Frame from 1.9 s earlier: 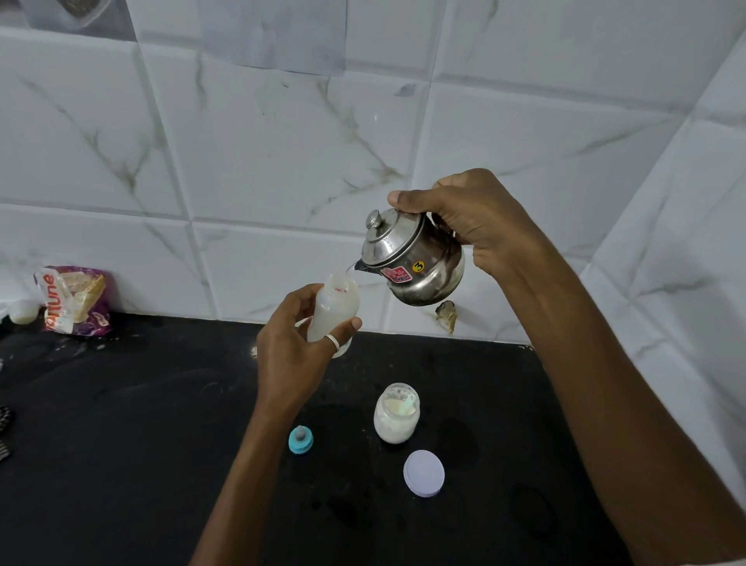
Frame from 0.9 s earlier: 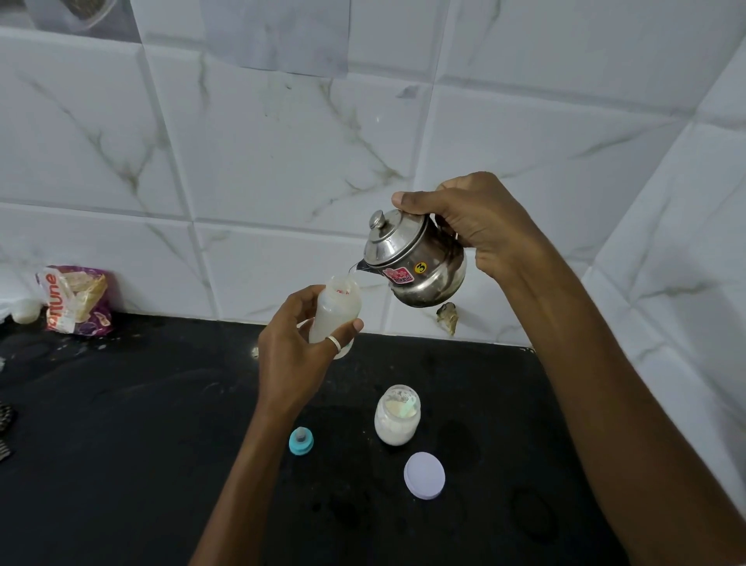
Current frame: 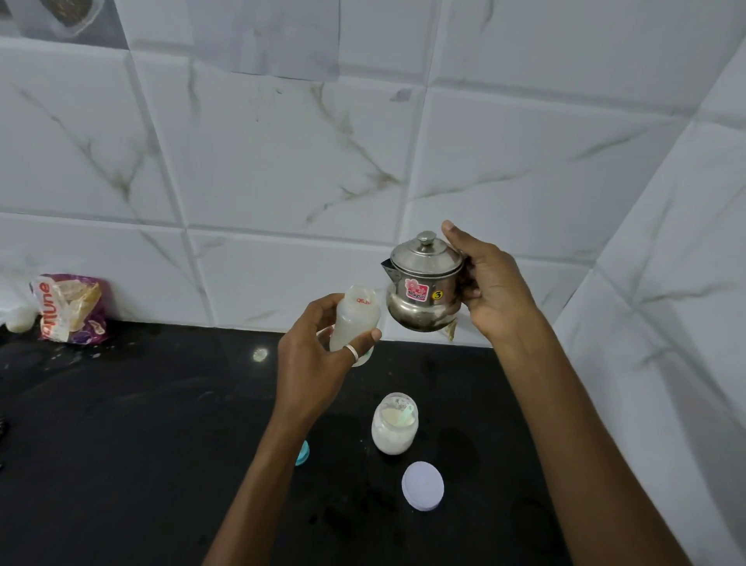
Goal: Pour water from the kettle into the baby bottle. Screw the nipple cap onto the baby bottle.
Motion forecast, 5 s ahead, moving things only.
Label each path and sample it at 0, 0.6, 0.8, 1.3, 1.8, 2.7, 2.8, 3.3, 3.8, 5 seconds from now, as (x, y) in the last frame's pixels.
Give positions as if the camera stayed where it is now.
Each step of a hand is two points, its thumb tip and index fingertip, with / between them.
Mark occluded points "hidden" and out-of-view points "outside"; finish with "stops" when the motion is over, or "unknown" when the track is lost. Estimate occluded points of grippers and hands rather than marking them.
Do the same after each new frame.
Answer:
small steel kettle: (424, 285) (471, 370) (468, 399) (459, 428) (460, 430) (468, 427) stops
clear baby bottle: (356, 323) (378, 388) (380, 404) (385, 422) (381, 427) (286, 486) (264, 486) (221, 469) (223, 472) (291, 392)
blue nipple cap: (302, 453) (302, 453) (302, 453) (302, 453) (302, 453) (302, 453) (302, 453) (292, 451) (293, 453) (308, 363)
left hand: (376, 336)/(346, 297) (395, 408)/(372, 372) (396, 424)/(374, 390) (398, 440)/(376, 405) (397, 448)/(372, 412) (303, 506)/(279, 469) (282, 504)/(258, 468) (242, 483)/(214, 451) (240, 487)/(216, 455) (318, 396)/(293, 355)
right hand: (444, 230)/(449, 248) (485, 336)/(483, 341) (481, 374)/(480, 379) (472, 406)/(472, 411) (481, 410)/(482, 423) (361, 464)/(367, 466) (331, 465)/(341, 460) (282, 467)/(289, 429) (295, 464)/(284, 437) (318, 375)/(283, 352)

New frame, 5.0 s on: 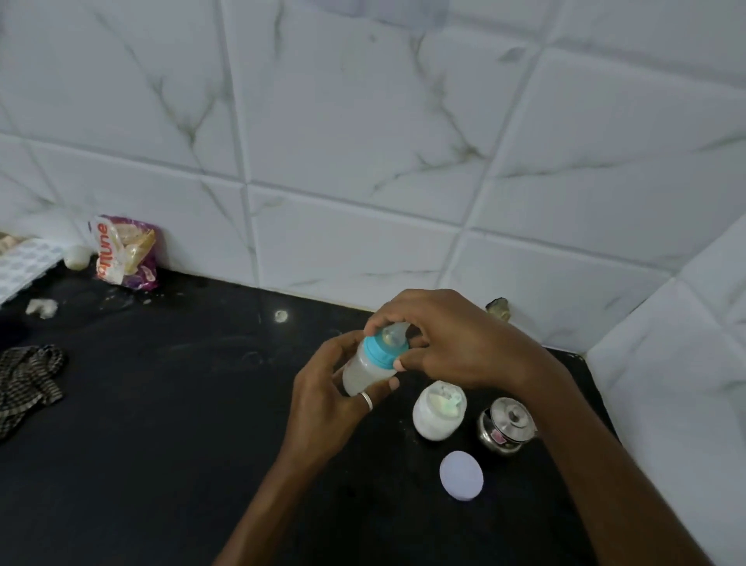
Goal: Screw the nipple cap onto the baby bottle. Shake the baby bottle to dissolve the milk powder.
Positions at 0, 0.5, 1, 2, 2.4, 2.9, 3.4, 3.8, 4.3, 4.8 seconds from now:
clear baby bottle: (365, 372) (433, 365) (449, 378) (440, 365) (454, 379) (441, 362) (444, 364) (443, 359) (468, 306) (399, 396)
blue nipple cap: (386, 345) (455, 334) (460, 342) (452, 328) (463, 331) (457, 325) (458, 329) (459, 319) (506, 262) (416, 344)
left hand: (394, 381)/(367, 334) (472, 374)/(436, 324) (479, 389)/(449, 335) (462, 373)/(448, 322) (474, 386)/(466, 332) (458, 368)/(455, 312) (460, 357)/(460, 311) (445, 380)/(434, 309) (365, 315)/(364, 294) (332, 333)/(338, 319)
right hand: (399, 360)/(365, 331) (436, 337)/(469, 321) (476, 374)/(452, 320) (444, 347)/(458, 306) (464, 356)/(444, 306) (449, 340)/(452, 301) (442, 350)/(459, 299) (442, 349)/(446, 318) (468, 297)/(458, 275) (403, 386)/(398, 359)

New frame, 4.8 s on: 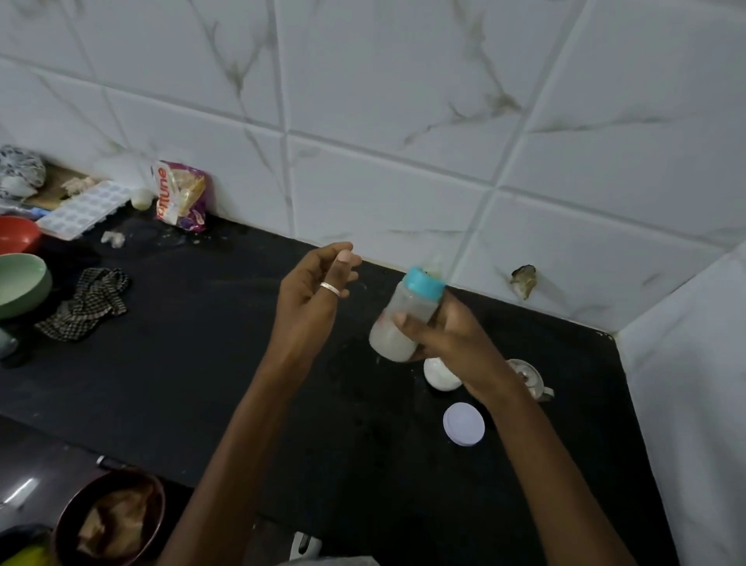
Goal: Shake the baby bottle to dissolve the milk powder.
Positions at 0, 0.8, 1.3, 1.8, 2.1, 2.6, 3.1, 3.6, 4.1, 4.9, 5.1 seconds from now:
clear baby bottle: (401, 323) (395, 331) (398, 324) (410, 316) (408, 319) (419, 308) (431, 301) (432, 303) (415, 323) (412, 319) (405, 329)
blue nipple cap: (424, 282) (418, 293) (422, 286) (439, 282) (432, 282) (450, 276) (467, 275) (467, 273) (445, 289) (440, 286) (428, 290)
left hand: (343, 256)/(350, 246) (340, 291)/(351, 287) (346, 289)/(356, 285) (353, 286)/(362, 282) (353, 287)/(363, 283) (355, 286)/(365, 283) (358, 288)/(367, 284) (362, 288)/(372, 286) (362, 291)/(371, 286) stops
right hand: (403, 311)/(405, 293) (399, 313)/(402, 300) (404, 306)/(405, 291) (412, 301)/(416, 289) (410, 301)/(416, 288) (421, 293)/(424, 283) (430, 287)/(431, 282) (434, 290)/(434, 283) (415, 307)/(421, 294) (410, 304)/(416, 290) (401, 318)/(411, 299)

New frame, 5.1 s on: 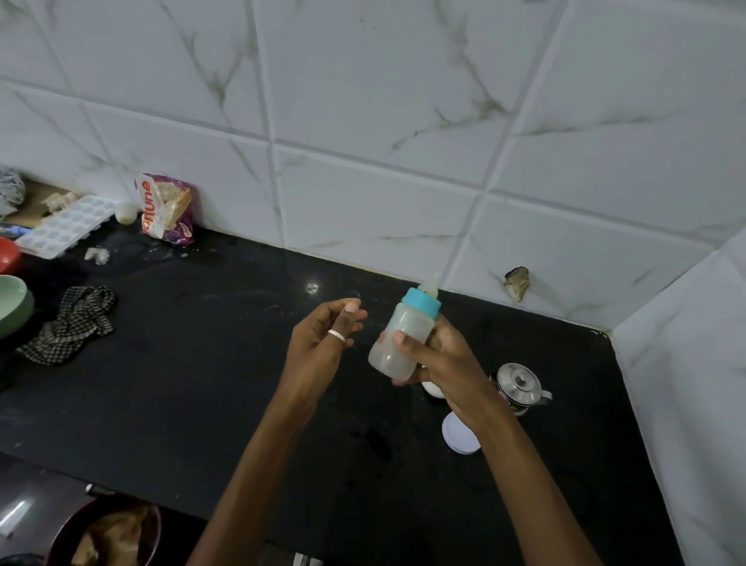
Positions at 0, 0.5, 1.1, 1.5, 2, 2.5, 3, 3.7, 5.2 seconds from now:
clear baby bottle: (400, 342) (421, 326) (403, 334) (404, 331) (393, 345) (398, 345) (411, 316) (374, 361) (390, 356)
blue nipple cap: (422, 301) (455, 291) (426, 292) (430, 294) (416, 304) (419, 302) (441, 287) (385, 320) (419, 329)
left hand: (350, 306)/(359, 300) (348, 303)/(358, 298) (344, 303)/(352, 298) (343, 303)/(352, 299) (334, 305)/(344, 301) (334, 308)/(346, 301) (336, 305)/(347, 301) (328, 330)/(335, 324) (334, 334)/(342, 329)
right hand: (395, 331)/(405, 310) (421, 316)/(422, 300) (400, 317)/(408, 299) (402, 315)/(405, 302) (394, 331)/(399, 309) (397, 331)/(402, 312) (403, 305)/(409, 296) (365, 350)/(373, 327) (385, 348)/(396, 333)

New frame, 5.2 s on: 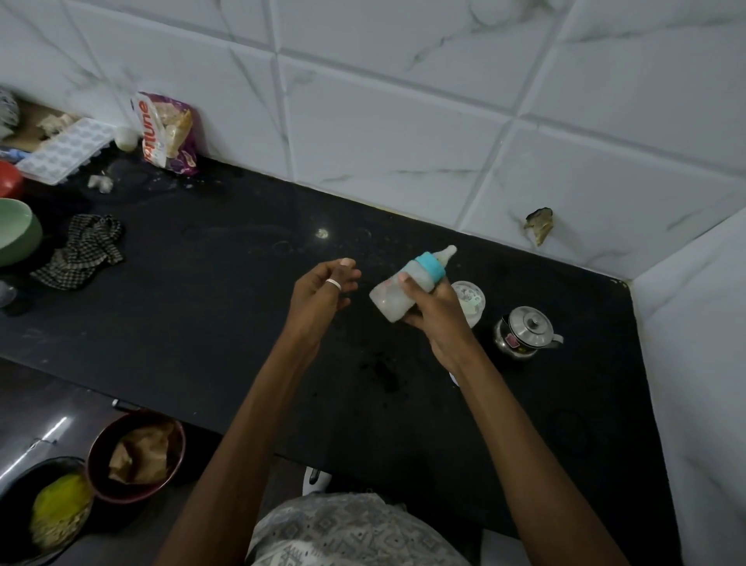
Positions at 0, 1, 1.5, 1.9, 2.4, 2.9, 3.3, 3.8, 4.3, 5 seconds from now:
clear baby bottle: (401, 292) (382, 321) (388, 317) (393, 310) (381, 332) (390, 313) (385, 326) (381, 331) (396, 309) (387, 320)
blue nipple cap: (432, 265) (398, 282) (409, 282) (419, 279) (396, 294) (417, 279) (402, 289) (392, 291) (422, 279) (403, 283)
right hand: (396, 283)/(409, 269) (379, 304)/(389, 285) (388, 301)/(398, 285) (394, 298)/(401, 283) (378, 320)/(385, 297) (387, 306)/(398, 286) (379, 319)/(390, 291) (376, 319)/(384, 295) (393, 298)/(403, 283) (385, 305)/(393, 287)

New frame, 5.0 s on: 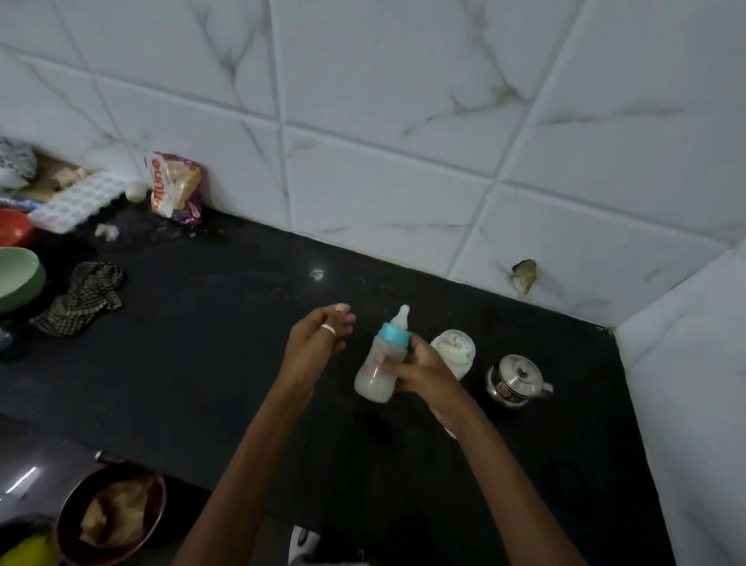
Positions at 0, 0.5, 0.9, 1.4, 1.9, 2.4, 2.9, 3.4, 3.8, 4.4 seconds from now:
clear baby bottle: (380, 370) (383, 361) (386, 358) (398, 344) (398, 347) (390, 353) (384, 359) (391, 352) (390, 354) (386, 359)
blue nipple cap: (395, 333) (403, 326) (407, 321) (427, 315) (422, 314) (413, 321) (400, 322) (412, 316) (410, 318) (401, 320)
right hand: (378, 355)/(386, 337) (382, 344)/(388, 329) (385, 344)/(391, 326) (395, 335)/(405, 318) (396, 333)/(405, 317) (390, 340)/(400, 322) (383, 342)/(390, 324) (393, 336)/(398, 321) (392, 335)/(399, 321) (388, 342)/(391, 323)

